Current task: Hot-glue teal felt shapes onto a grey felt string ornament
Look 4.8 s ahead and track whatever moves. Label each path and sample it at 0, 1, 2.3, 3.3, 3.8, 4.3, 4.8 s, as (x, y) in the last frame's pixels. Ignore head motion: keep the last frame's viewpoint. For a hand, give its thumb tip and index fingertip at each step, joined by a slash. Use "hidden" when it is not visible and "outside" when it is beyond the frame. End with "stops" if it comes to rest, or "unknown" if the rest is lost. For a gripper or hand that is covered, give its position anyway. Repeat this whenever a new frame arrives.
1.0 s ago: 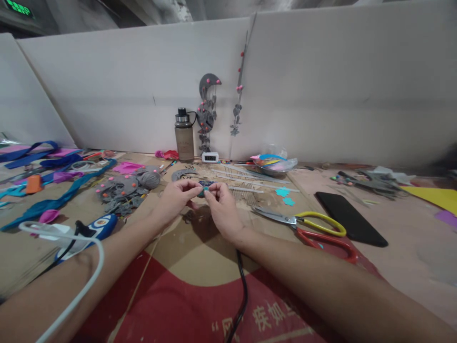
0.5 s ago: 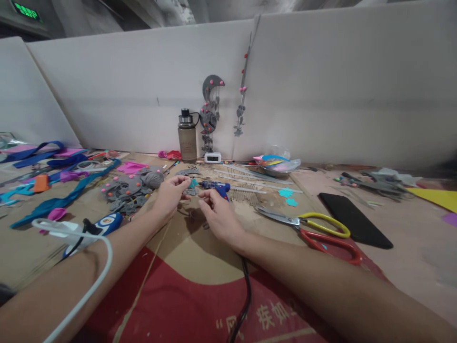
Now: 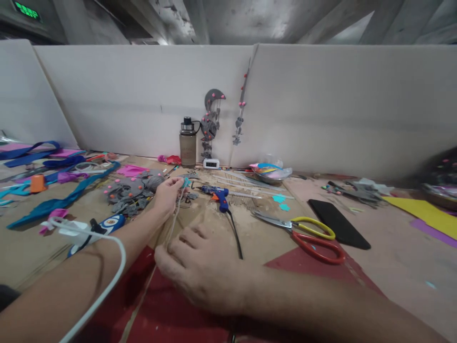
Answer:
blue hot glue gun: (219, 194) (222, 188) (214, 186) stops
right hand: (172, 270)/(161, 256) (220, 195)/(221, 196) (208, 199)/(207, 195) stops

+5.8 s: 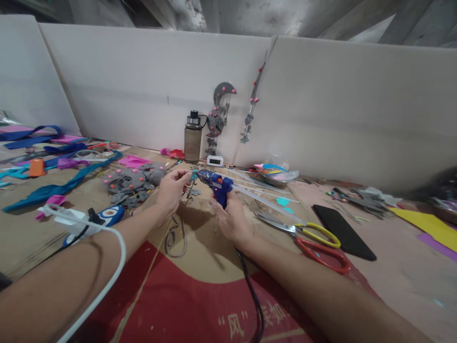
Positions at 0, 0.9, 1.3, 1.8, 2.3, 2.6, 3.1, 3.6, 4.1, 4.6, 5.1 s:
grey felt string ornament with teal shape: (193, 176) (195, 177) (195, 176) (195, 177) (195, 175) (194, 175) (199, 178) (205, 180) (208, 183) (209, 185) (213, 189)
blue hot glue gun: (220, 184) (222, 184) (222, 184) (220, 185) (224, 183) (231, 180) (223, 191) hidden hidden hidden hidden
left hand: (194, 172)/(191, 175) (195, 173)/(192, 175) (195, 173)/(191, 174) (194, 173)/(192, 175) (194, 172)/(190, 174) (194, 173)/(190, 175) (199, 175)/(195, 177) (203, 178)/(202, 178) (210, 181)/(205, 183) (211, 183)/(206, 185) (211, 189)/(211, 190)
right hand: (213, 197)/(214, 192) (214, 197)/(214, 192) (215, 197)/(214, 192) (213, 198)/(213, 193) (216, 195)/(215, 192) (225, 186)/(225, 186) (220, 188)/(229, 193) (208, 187)/(213, 183) (212, 187)/(211, 189) (214, 186)/(213, 189) (216, 184)/(217, 186)

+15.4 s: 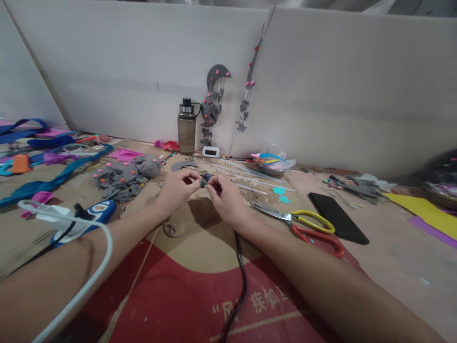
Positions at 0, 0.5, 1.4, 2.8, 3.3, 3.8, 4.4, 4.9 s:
grey felt string ornament with teal shape: (203, 183) (194, 177) (188, 168) stops
left hand: (200, 181)/(201, 183) (194, 172)/(192, 173) (187, 164)/(185, 165) (186, 164)/(183, 167) stops

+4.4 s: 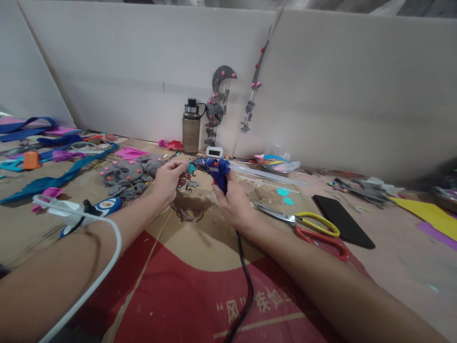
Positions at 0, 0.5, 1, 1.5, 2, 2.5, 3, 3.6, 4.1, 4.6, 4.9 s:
grey felt string ornament with teal shape: (191, 169) (191, 168) (195, 167) (201, 170) (204, 173) (207, 175) stops
left hand: (190, 164)/(187, 166) (190, 164)/(187, 166) (191, 165)/(191, 166) (196, 170)/(199, 168) (202, 171)/(202, 170) (209, 173)/(210, 172) (207, 171)/(207, 173) stops
right hand: (215, 184)/(215, 170) (215, 184)/(215, 168) (224, 184)/(225, 183) (208, 172)/(213, 172) (209, 171)/(208, 174) (211, 171)/(209, 174) (209, 171)/(207, 176) (209, 172)/(208, 179) (207, 173)/(207, 180) (208, 174)/(210, 181) (208, 173)/(212, 172)

